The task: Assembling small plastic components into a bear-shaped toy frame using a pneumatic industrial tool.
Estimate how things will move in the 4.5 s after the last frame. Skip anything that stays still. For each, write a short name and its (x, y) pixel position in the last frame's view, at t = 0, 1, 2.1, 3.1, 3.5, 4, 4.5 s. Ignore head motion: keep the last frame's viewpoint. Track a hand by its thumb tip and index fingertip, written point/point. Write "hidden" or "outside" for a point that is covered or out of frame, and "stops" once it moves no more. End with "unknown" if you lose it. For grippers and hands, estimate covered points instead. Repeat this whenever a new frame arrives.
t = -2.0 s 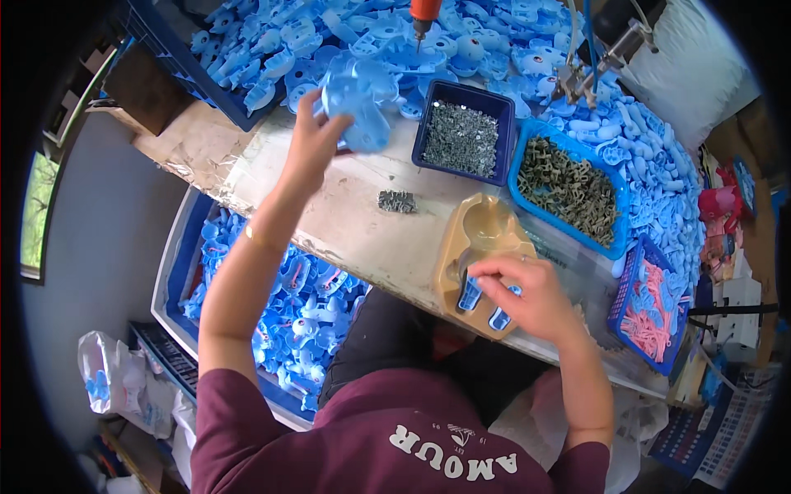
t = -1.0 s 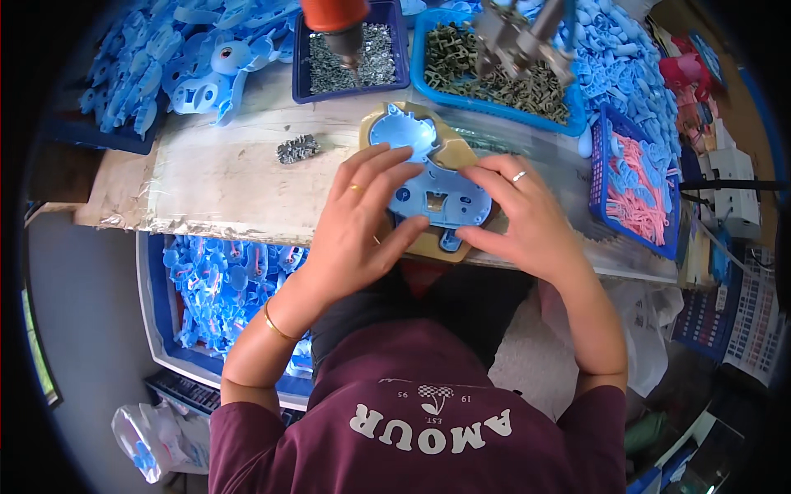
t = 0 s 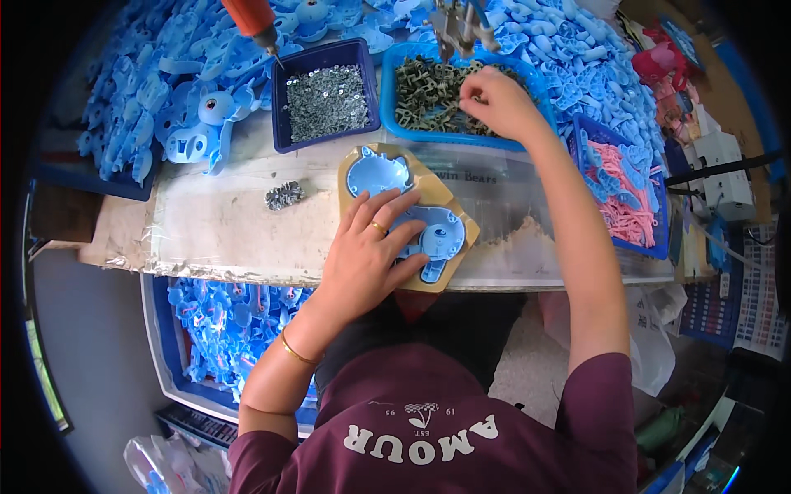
olive plastic clip: hidden (436, 252) (425, 241) (390, 224) (381, 222) hidden hidden
pink plastic link rod: hidden hidden (461, 251) (401, 233) (390, 231) (413, 232) (412, 228)
left hand: (420, 258)/(417, 228) (422, 246)/(424, 237) (412, 219)/(413, 224) (340, 190)/(347, 180) (361, 223)/(362, 209) (384, 262)/(384, 234) (382, 260)/(386, 233)
right hand: (465, 103)/(467, 97) (602, 222)/(600, 212) (472, 262)/(472, 238) (413, 237)/(411, 224) (402, 233)/(404, 227) (441, 243)/(445, 234) (433, 234)/(437, 230)

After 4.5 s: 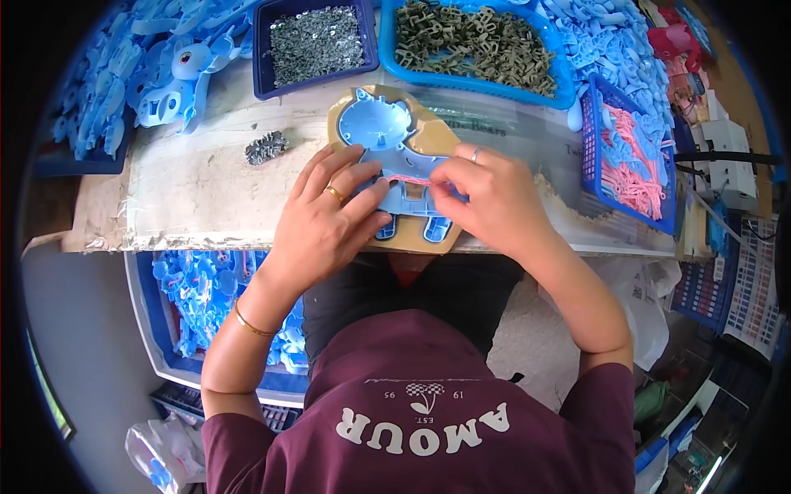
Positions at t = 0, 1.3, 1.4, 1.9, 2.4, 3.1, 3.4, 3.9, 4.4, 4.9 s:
orange electric screwdriver: hidden outside outside outside (529, 21) (523, 48) (516, 50) outside hidden hidden
left hand: (377, 217)/(382, 187) (338, 52)/(335, 46) (331, 50)/(327, 44) (411, 169)/(414, 152) (442, 201)/(433, 182) (430, 214)/(427, 181) (428, 212)/(421, 183) (390, 216)/(396, 189) (402, 223)/(411, 185) (409, 219)/(398, 197)
right hand: (437, 188)/(441, 183) (334, 1)/outside (344, 4)/outside (399, 60)/outside (406, 115)/(399, 27) (443, 103)/(437, 61) (437, 116)/(438, 74) outside unknown

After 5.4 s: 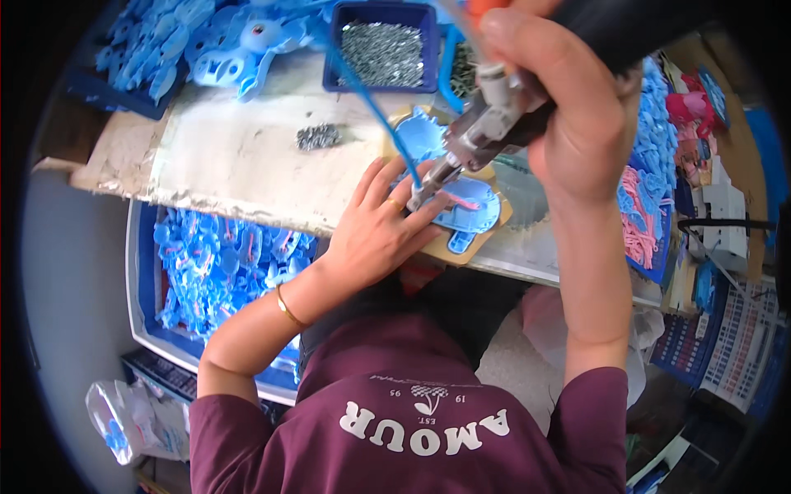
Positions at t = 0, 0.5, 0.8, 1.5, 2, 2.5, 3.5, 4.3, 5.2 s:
blue animal-shaped toy body shell: (445, 182) (350, 229) hidden hidden hidden hidden hidden (229, 55) (263, 118)
small blue toy leg: (460, 242) (350, 298) hidden hidden hidden hidden hidden hidden hidden
small blue toy leg: hidden hidden hidden (469, 239) (441, 235) (445, 237) (462, 221) (458, 246) (458, 246)
small blue toy leg: hidden hidden hidden hidden hidden hidden (596, 84) (418, 215) (410, 218)
pink plastic link rod: (456, 199) (365, 239) hidden hidden hidden hidden hidden hidden hidden
black and steel pneumatic screwdriver: (519, 93) (617, 47) outside stops
left hand: (429, 231)/(440, 200) (297, 266)/(294, 251) (199, 280)/(185, 237) (439, 265)/(485, 238) (421, 259)/(446, 234) (427, 263)/(451, 237) (442, 259)/(466, 228) (388, 241)/(413, 222) (308, 174)/(225, 96)
right hand: (493, 1)/outside (656, 38)/(643, 26) (585, 120)/(600, 96) (576, 162)/(567, 151) (619, 113)/(635, 111) (599, 84)/(605, 66) (607, 89)/(606, 86) (424, 206)/(414, 183) (366, 196)/(365, 145)

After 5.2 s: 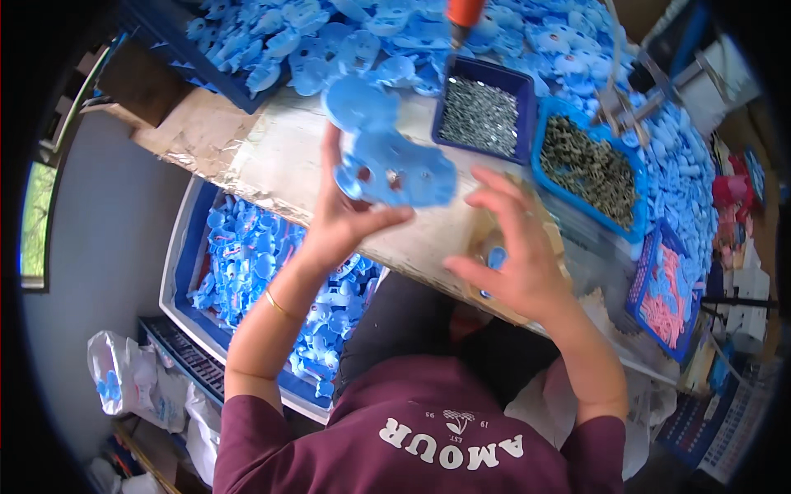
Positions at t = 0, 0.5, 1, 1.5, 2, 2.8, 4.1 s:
blue animal-shaped toy body shell: (381, 151) (514, 240) (528, 245) (523, 259) (522, 257) (512, 238) (512, 238)
left hand: (410, 213)/(340, 115) (484, 292)/(483, 180) (514, 291)/(546, 247) (510, 286)/(542, 247) (510, 285)/(541, 248) (509, 288)/(534, 252) (533, 255)/(535, 249)
right hand: (458, 246)/(470, 202) (525, 298)/(538, 244) (533, 297)/(551, 251) (532, 297)/(549, 253) (529, 297)/(547, 256) (572, 159)/(572, 169) (658, 252)/(660, 250)

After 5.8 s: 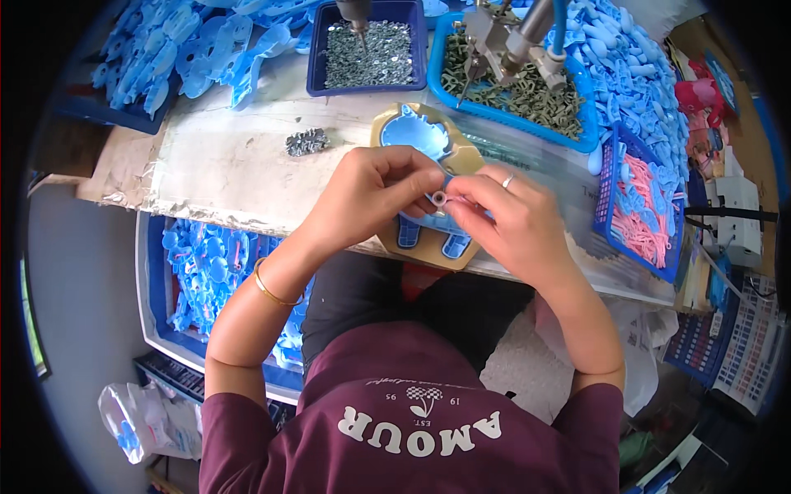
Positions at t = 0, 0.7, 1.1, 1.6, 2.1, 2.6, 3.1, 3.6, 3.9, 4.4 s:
olive plastic clip: (434, 194) (412, 189) (407, 188) (397, 186) (384, 183) (384, 183) hidden hidden hidden hidden
pink plastic link rod: (450, 199) (418, 198) (443, 201) stops
orange electric screwdriver: (355, 10) (355, 10) (355, 10) (355, 10) outside outside (566, 37) (565, 53) (592, 86) (574, 95)
left hand: (433, 174)/(436, 174) (393, 182)/(404, 165) (405, 230)/(413, 200) (401, 220)/(413, 192) (368, 66)/(355, 60) (379, 76)/(378, 72) (444, 192)/(444, 175) (463, 209)/(451, 195) (468, 226)/(462, 189) (457, 230)/(452, 199)
right hand: (455, 208)/(454, 193) (427, 201)/(430, 193) (468, 215)/(472, 205) (423, 177)/(425, 139) outside (407, 17)/outside (439, 73)/(436, 31) (458, 106)/(440, 53) (486, 136)/(479, 98) (484, 144)/(488, 112)

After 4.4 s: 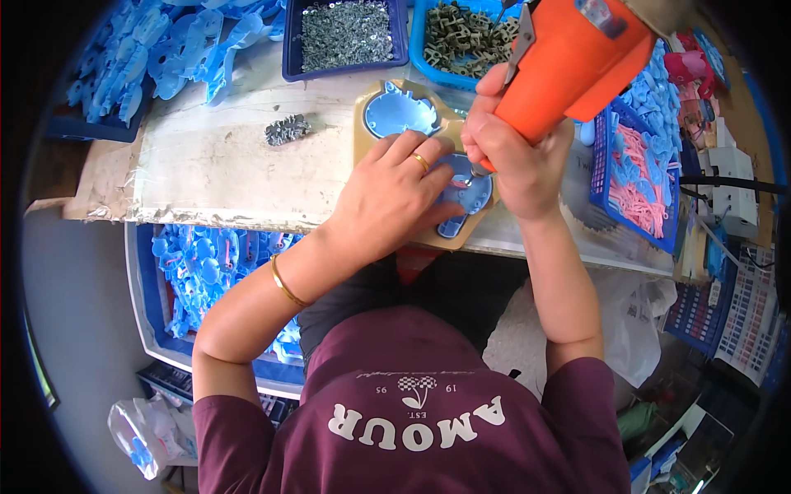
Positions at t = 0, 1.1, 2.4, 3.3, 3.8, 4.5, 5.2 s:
blue animal-shaped toy body shell: (442, 161) (442, 161) (224, 276) hidden hidden hidden hidden
small blue toy leg: hidden hidden hidden (474, 173) (418, 201) (424, 215) (420, 220)
pink plastic link rod: (459, 185) (459, 185) (232, 286) hidden hidden hidden hidden
left hand: (451, 208)/(444, 177) (412, 217)/(429, 180) (201, 329)/(198, 305) (455, 202)/(466, 166) (403, 235)/(417, 204) (411, 245)/(425, 216) (401, 249)/(417, 222)

